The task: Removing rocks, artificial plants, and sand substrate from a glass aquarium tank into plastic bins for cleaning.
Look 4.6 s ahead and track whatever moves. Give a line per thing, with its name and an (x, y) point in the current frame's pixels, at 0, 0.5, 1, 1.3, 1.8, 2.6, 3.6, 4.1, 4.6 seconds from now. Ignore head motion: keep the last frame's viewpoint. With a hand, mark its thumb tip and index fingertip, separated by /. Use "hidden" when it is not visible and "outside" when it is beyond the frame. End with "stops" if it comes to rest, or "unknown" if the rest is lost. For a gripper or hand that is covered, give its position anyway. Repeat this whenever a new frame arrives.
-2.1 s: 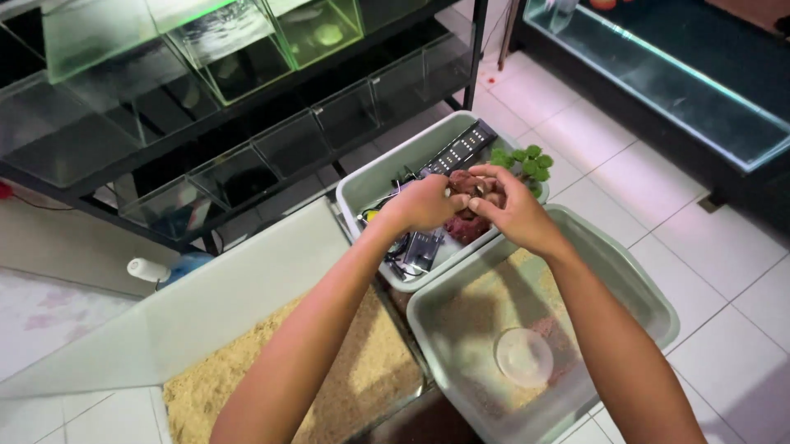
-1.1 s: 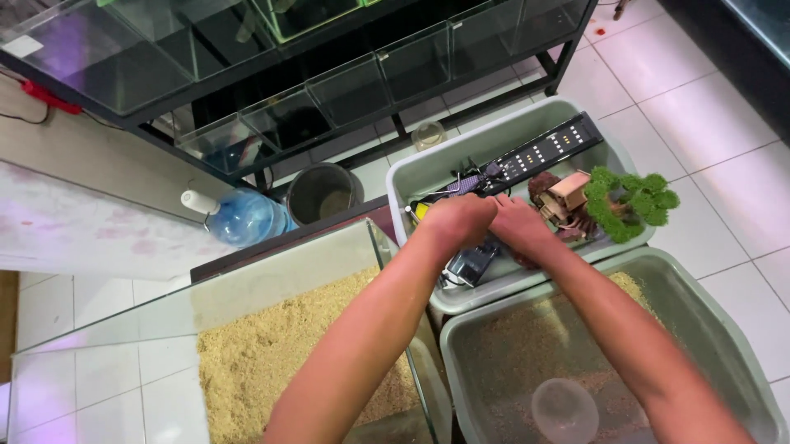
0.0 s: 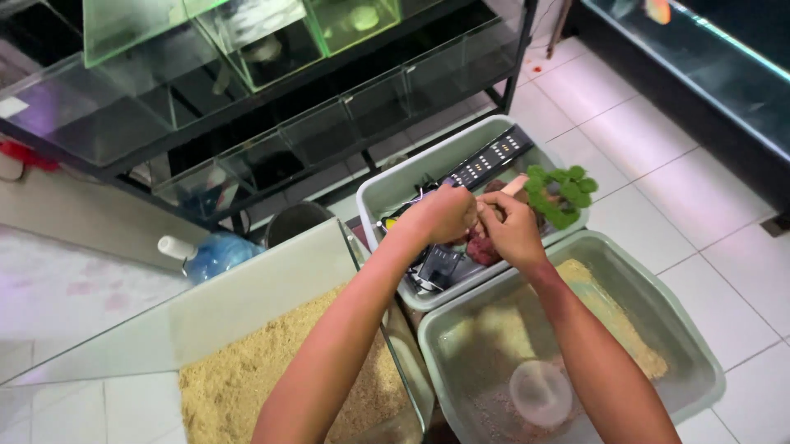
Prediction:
cream-white rock: hidden (304, 377) hidden hidden hidden hidden (376, 287) (363, 298) (370, 295)
left hand: (471, 227)/(468, 222) (349, 313)/(348, 318) outside outside (285, 358)/(284, 352) (279, 374)/(287, 352) (297, 348)/(302, 336) (298, 350)/(306, 340) (308, 347)/(311, 338)
right hand: (480, 205)/(473, 200) (361, 288)/(344, 280) outside (158, 441)/(151, 425) (285, 352)/(292, 338) (366, 297)/(351, 287) (380, 303)/(386, 289) (357, 317)/(344, 290) (361, 308)/(351, 287)

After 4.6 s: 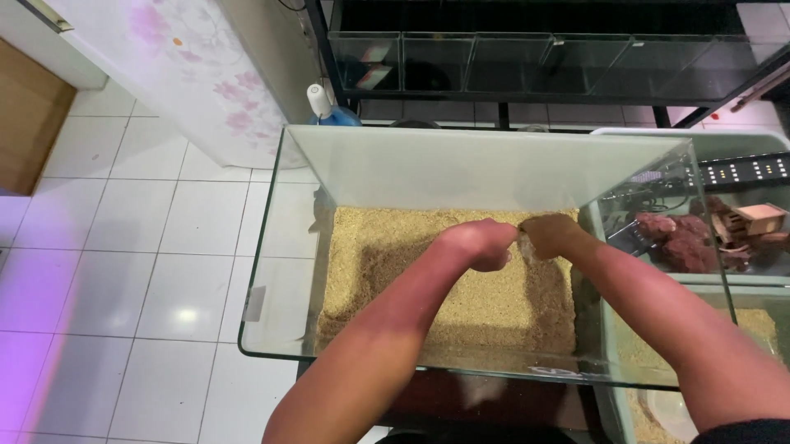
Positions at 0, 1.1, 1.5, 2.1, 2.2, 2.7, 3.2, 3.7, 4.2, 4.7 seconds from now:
cream-white rock: (528, 245) (521, 258) (520, 248) (574, 235) (567, 243) (533, 255) (529, 253) (533, 262) (538, 256) (539, 251)
left hand: (513, 264)/(504, 257) (505, 269)/(503, 257) (504, 247)/(508, 214) (572, 291)/(532, 200) (585, 307)/(531, 206) (546, 308)/(504, 217) (522, 293)/(504, 220) (538, 300)/(522, 225) (525, 294)/(520, 222) (594, 298)/(511, 216)
right hand: (531, 254)/(524, 229) (533, 272)/(517, 241) (525, 267)/(526, 230) (583, 246)/(599, 212) (564, 256)/(596, 216) (562, 344)/(567, 239) (554, 311)/(577, 266) (537, 320)/(550, 242) (583, 283)/(583, 276) (575, 343)/(562, 229)

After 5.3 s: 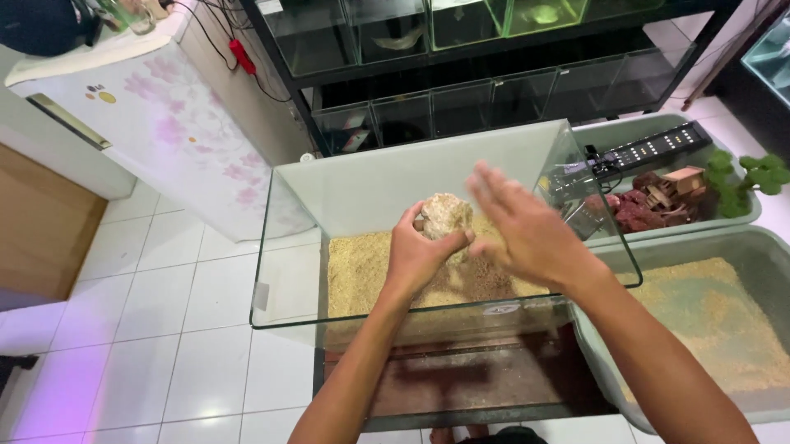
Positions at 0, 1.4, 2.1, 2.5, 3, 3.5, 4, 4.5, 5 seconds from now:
cream-white rock: (443, 217) (422, 228) (455, 216) (488, 225) (482, 224) (454, 224) (433, 222) stops
left hand: (470, 237)/(420, 205) (410, 195)/(422, 207) (422, 189)/(454, 220) (481, 224)/(466, 191) (504, 259)/(465, 196) (477, 237)/(458, 218) (421, 195)/(441, 214) (407, 198)/(441, 199) (407, 206)/(439, 214)
right hand: (464, 251)/(466, 182) (431, 286)/(429, 221) (475, 227)/(473, 190) (496, 210)/(485, 191) (492, 205)/(484, 184) (471, 271)/(461, 206) (463, 325)/(432, 278) (431, 285)/(436, 214) (453, 236)/(452, 189)

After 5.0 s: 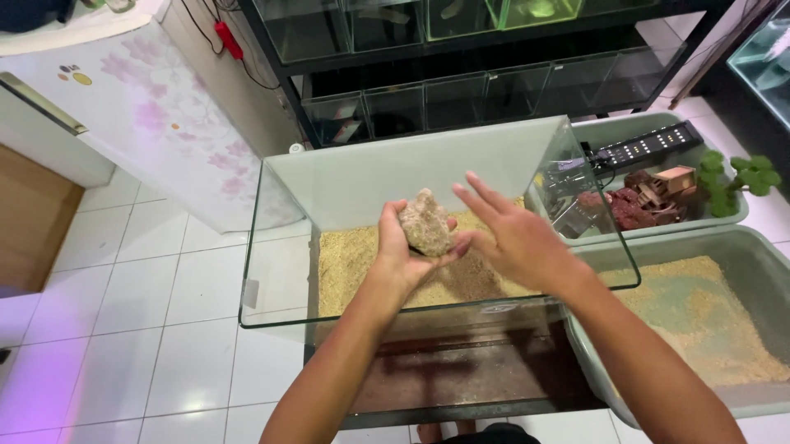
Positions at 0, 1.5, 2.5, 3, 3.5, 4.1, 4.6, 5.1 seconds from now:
cream-white rock: (426, 223) (490, 222) (738, 255) (644, 230) (623, 205) (639, 207) (638, 197) (638, 197)
left hand: (405, 202)/(436, 211) (469, 215)/(470, 207) (769, 240)/(743, 232) (667, 219)/(640, 206) (625, 191)/(611, 185) (651, 195)/(632, 190) (699, 249)/(707, 269) (720, 280)/(733, 288)
right hand: (454, 235)/(453, 187) (524, 219)/(524, 187) outside (704, 214)/(693, 208) (659, 188)/(673, 183) (663, 204)/(673, 194) (694, 317)/(692, 298) (737, 308)/(725, 278)

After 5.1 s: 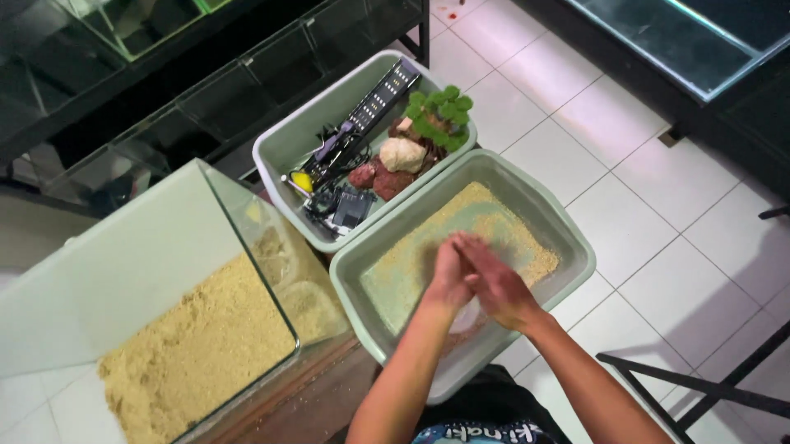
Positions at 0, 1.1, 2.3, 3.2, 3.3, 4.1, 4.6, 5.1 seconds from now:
clear round plastic cup: (464, 316) (424, 310) (425, 337) (433, 318) (440, 314) (426, 313) outside outside
left hand: (465, 233)/(476, 235) (405, 331)/(392, 307) (404, 326)/(419, 309) (383, 332)/(377, 309) (386, 327)/(382, 312) (341, 339)/(356, 295) outside/(167, 394) outside
right hand: (461, 277)/(454, 241) (441, 296)/(442, 282) (456, 320)/(451, 311) (451, 329)/(454, 295) (454, 327)/(461, 292) (447, 310)/(439, 278) (280, 392)/(236, 320) outside

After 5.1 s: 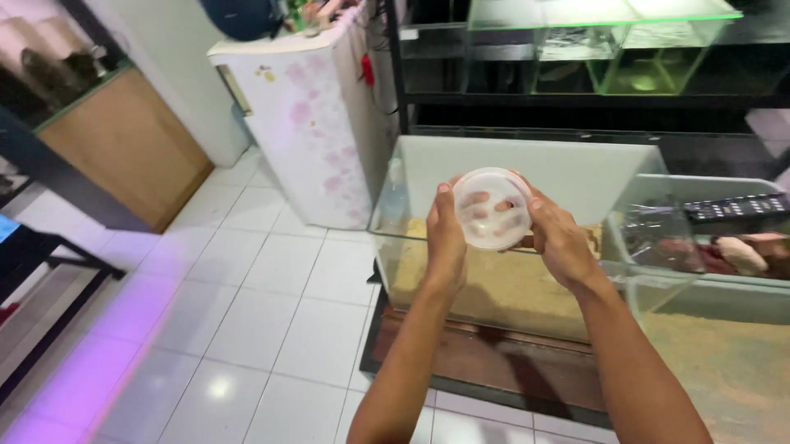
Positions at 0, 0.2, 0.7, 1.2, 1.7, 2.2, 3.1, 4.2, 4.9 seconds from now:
clear round plastic cup: (491, 208) (460, 210) (465, 192) (475, 180) (467, 210) (440, 217) (443, 218) (560, 171) outside
left hand: (440, 185)/(465, 177) (414, 186)/(426, 184) (429, 179)/(441, 181) (458, 184)/(448, 190) (464, 172)/(457, 178) (441, 179)/(443, 188) (445, 184)/(438, 190) (541, 136)/(542, 162) outside
right hand: (534, 199)/(517, 174) (495, 207)/(485, 173) (483, 221)/(493, 145) (494, 198)/(478, 149) (490, 229)/(459, 202) (449, 239)/(429, 216) (454, 217)/(438, 202) (579, 178)/(584, 155) outside

